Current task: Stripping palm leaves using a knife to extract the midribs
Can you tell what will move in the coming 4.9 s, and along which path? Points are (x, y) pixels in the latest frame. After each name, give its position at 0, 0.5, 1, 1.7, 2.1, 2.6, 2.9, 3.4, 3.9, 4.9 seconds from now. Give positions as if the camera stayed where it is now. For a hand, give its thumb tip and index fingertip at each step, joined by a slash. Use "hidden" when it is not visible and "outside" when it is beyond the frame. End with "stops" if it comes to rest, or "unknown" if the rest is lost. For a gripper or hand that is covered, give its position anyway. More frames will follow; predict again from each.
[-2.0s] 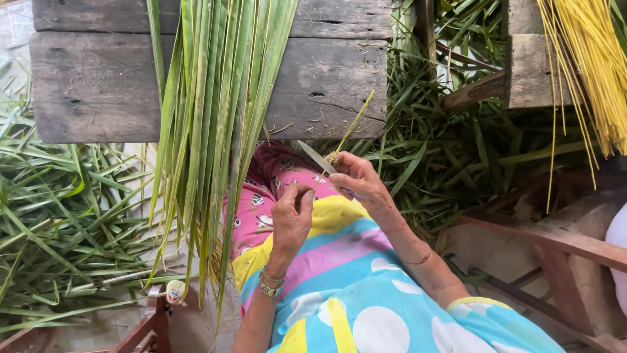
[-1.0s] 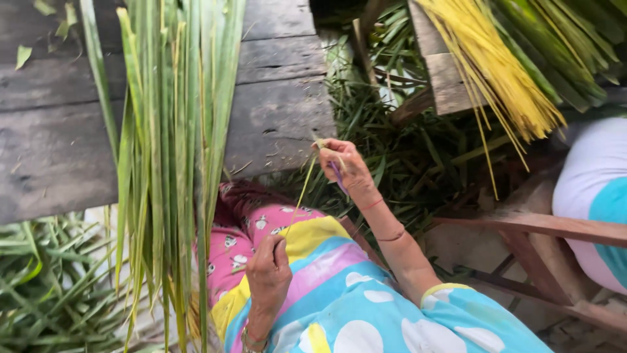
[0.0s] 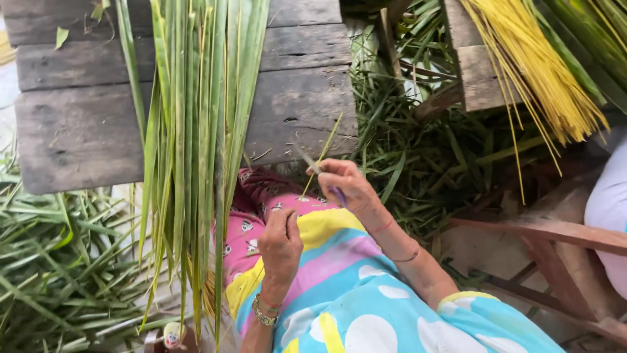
small knife with purple handle: (318, 172) (344, 159) (302, 194) (305, 175) (307, 175) (318, 160) (338, 154) (319, 182) (323, 181) (322, 187)
thin yellow-green palm midrib: (306, 189) (307, 199) (303, 188) (298, 202) (296, 204) (302, 202) (305, 206) (301, 202) (308, 209) (307, 207)
left hand: (292, 213)/(296, 212) (285, 234)/(288, 231) (289, 215)/(290, 213) (288, 228)/(290, 228) (285, 233)/(287, 235) (287, 240)/(289, 239) (289, 242)/(290, 244) (292, 222)/(295, 221) (297, 233)/(300, 233) (300, 229)/(303, 230)
right hand: (319, 181)/(315, 173) (337, 147)/(331, 145) (301, 201)/(297, 192) (307, 184)/(301, 182) (307, 182)/(303, 179) (317, 167)/(311, 164) (332, 150)/(327, 147) (320, 189)/(316, 179) (322, 190)/(316, 182) (324, 194)/(318, 183)

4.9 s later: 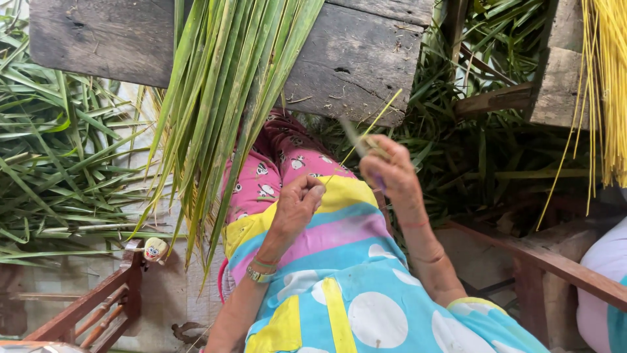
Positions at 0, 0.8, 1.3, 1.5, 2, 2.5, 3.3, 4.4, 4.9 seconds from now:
small knife with purple handle: (362, 152) (393, 141) (340, 168) (354, 152) (383, 140) (387, 135) (341, 160) (412, 127) (395, 141)
thin yellow-green palm midrib: (338, 168) (343, 173) (333, 173) (332, 175) (337, 175) (339, 175) (329, 167) (298, 179) (80, 323)
left hand: (322, 188)/(325, 190) (310, 206)/(313, 208) (322, 187)/(325, 189) (319, 192)/(321, 193) (312, 206)/(314, 208) (317, 203)/(321, 207) (317, 183)/(317, 185) (270, 208)/(273, 207) (84, 227)/(98, 215)
right hand: (363, 160)/(359, 147) (390, 123)/(385, 117) (340, 177)/(337, 168) (352, 162)/(346, 150) (381, 125)/(374, 121) (386, 117)/(379, 113) (339, 168)/(336, 155) (411, 106)/(406, 105) (392, 119)/(386, 114)

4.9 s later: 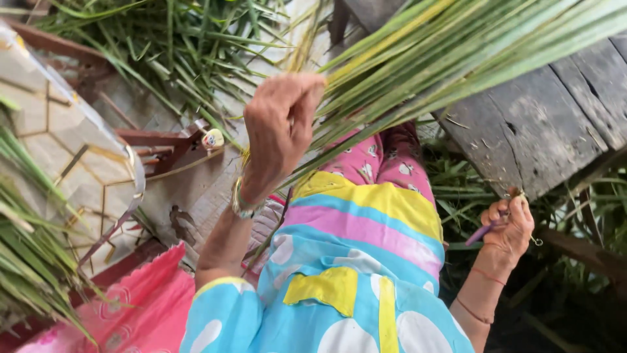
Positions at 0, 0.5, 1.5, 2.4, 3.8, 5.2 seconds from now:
small knife with purple handle: (502, 216) (489, 203) (492, 216) (492, 214) (482, 178) (572, 207)
left hand: (314, 87)/(323, 86) outside/(250, 9) (255, 41)/(258, 39) (290, 101)/(281, 114) (268, 120)/(266, 123) (390, 149)/(403, 135)
right hand: (517, 196)/(511, 189) (502, 185)/(496, 179) (501, 193)/(496, 190) (507, 189)/(497, 186) (480, 174)/(477, 170) (569, 200)/(562, 198)

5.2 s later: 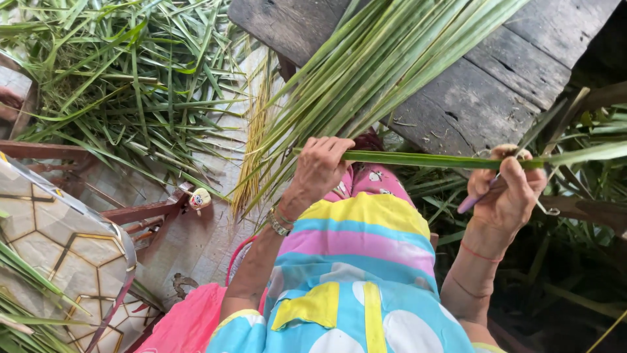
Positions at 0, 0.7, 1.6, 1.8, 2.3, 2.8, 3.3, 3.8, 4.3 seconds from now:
small knife with purple handle: (509, 165) (428, 189) (405, 199) (405, 199) (406, 201) (406, 202) (404, 195) (407, 175) (459, 149)
single green palm leaflet: (460, 162) (467, 113) (466, 115) (464, 116) (464, 118) (460, 115) (456, 110) (459, 118) (464, 142)
left hand: (348, 160)/(354, 145) (365, 170)/(366, 165) (373, 174)/(372, 177) (372, 175)/(369, 178) (375, 175)/(372, 179) (373, 180)/(372, 181) (378, 183)/(376, 184) (377, 187)/(377, 191) (354, 197)/(359, 197)
right hand: (504, 159)/(499, 160) (421, 194)/(421, 193) (399, 206)/(403, 196) (400, 206)/(404, 196) (400, 208)/(403, 196) (398, 208)/(402, 198) (396, 199)/(404, 185) (408, 179)/(409, 166) (458, 155)/(466, 143)

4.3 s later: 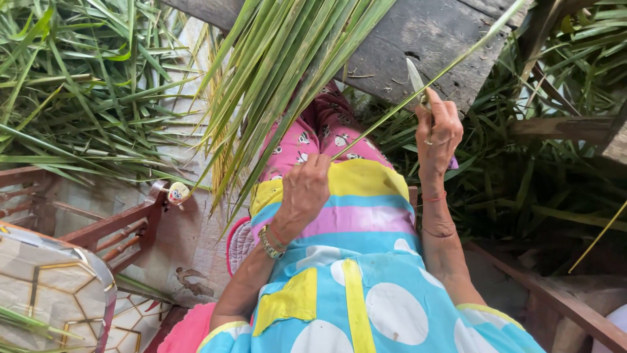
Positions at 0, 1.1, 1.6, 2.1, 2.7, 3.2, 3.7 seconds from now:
small knife with purple handle: (423, 96) (512, 110) (522, 142) (498, 181) (467, 203) (454, 170) (452, 163)
single green palm leaflet: (426, 88) (429, 113) (398, 128) (404, 132) (423, 70) (487, 110) (467, 100)
left hand: (319, 172)/(324, 170) (275, 163)/(276, 170) (275, 147)/(278, 147) (286, 145)/(285, 145) (349, 151)/(350, 147) (424, 154)/(423, 153) (422, 151)/(422, 151)
right hand: (424, 103)/(430, 87) (508, 106)/(519, 96) (514, 148)/(517, 143) (495, 184)/(492, 179) (465, 183)/(462, 196) (437, 159)/(437, 166) (435, 154)/(446, 171)

